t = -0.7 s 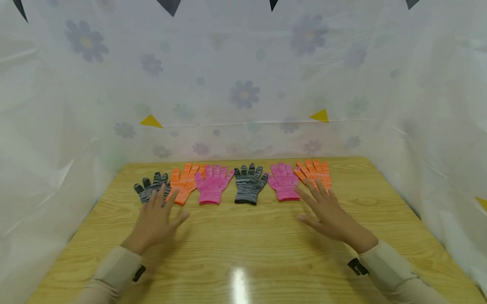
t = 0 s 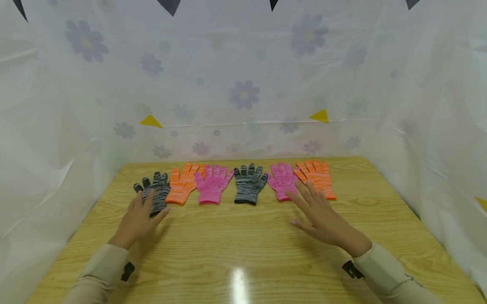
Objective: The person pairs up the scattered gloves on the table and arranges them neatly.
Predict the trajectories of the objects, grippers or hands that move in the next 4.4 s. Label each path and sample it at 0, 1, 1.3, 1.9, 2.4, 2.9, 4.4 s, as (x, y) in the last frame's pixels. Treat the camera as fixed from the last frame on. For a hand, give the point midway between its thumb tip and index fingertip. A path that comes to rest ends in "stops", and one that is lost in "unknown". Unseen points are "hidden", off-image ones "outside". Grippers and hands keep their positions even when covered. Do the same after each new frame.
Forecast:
left hand: (162, 200) (155, 201) (150, 204) (150, 213) (149, 213) (140, 211) (144, 182)

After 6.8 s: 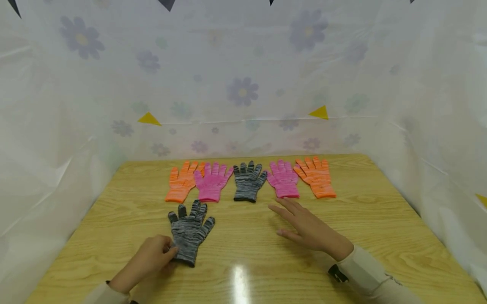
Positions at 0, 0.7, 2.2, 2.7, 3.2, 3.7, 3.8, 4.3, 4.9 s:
left hand: (177, 254) (182, 248) (184, 268) stops
right hand: (275, 219) (273, 221) (230, 222) (197, 225) (186, 233) (183, 234) (183, 234) (182, 235) (197, 235)

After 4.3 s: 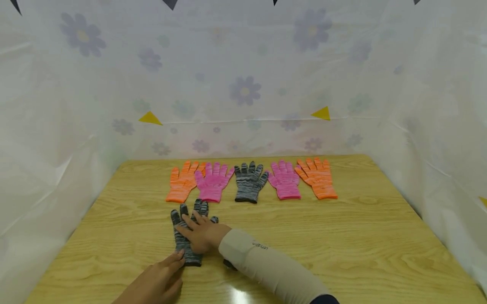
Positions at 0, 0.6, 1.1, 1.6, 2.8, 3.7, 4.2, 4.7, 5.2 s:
right hand: (184, 237) (198, 237) (207, 241) (204, 228) (189, 222) (178, 230) (178, 230) (178, 230) (180, 221)

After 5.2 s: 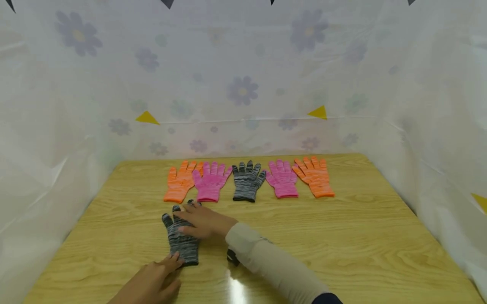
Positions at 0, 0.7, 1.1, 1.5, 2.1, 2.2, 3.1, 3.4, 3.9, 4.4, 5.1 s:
right hand: (179, 221) (209, 227) (213, 231) (214, 231) (216, 218) (220, 214) (244, 199) (245, 200) (247, 201) (248, 202) (252, 206)

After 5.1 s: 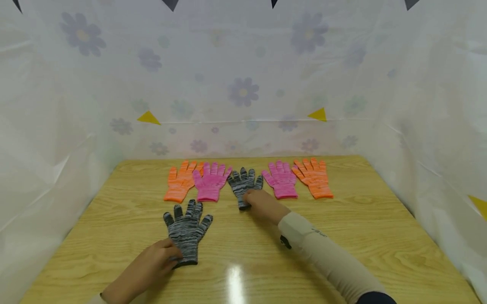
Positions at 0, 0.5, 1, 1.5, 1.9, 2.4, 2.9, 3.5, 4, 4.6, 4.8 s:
grey and black striped knit glove: (246, 189) (246, 190) (244, 193) (243, 198) (238, 210) (235, 222) stops
right hand: (251, 206) (255, 201) (257, 200) (251, 209) (245, 223) (242, 241) (242, 253) (244, 254) (247, 227) (243, 228) (242, 229)

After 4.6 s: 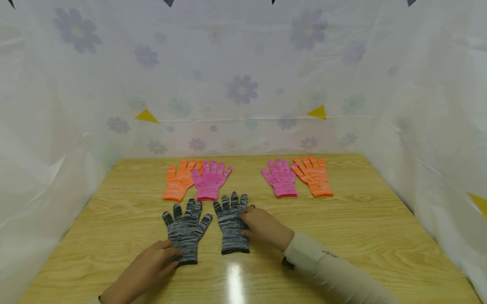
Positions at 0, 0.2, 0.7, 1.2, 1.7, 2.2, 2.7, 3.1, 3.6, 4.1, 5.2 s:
right hand: (243, 227) (242, 228) (240, 225) (231, 217) (229, 227) unknown

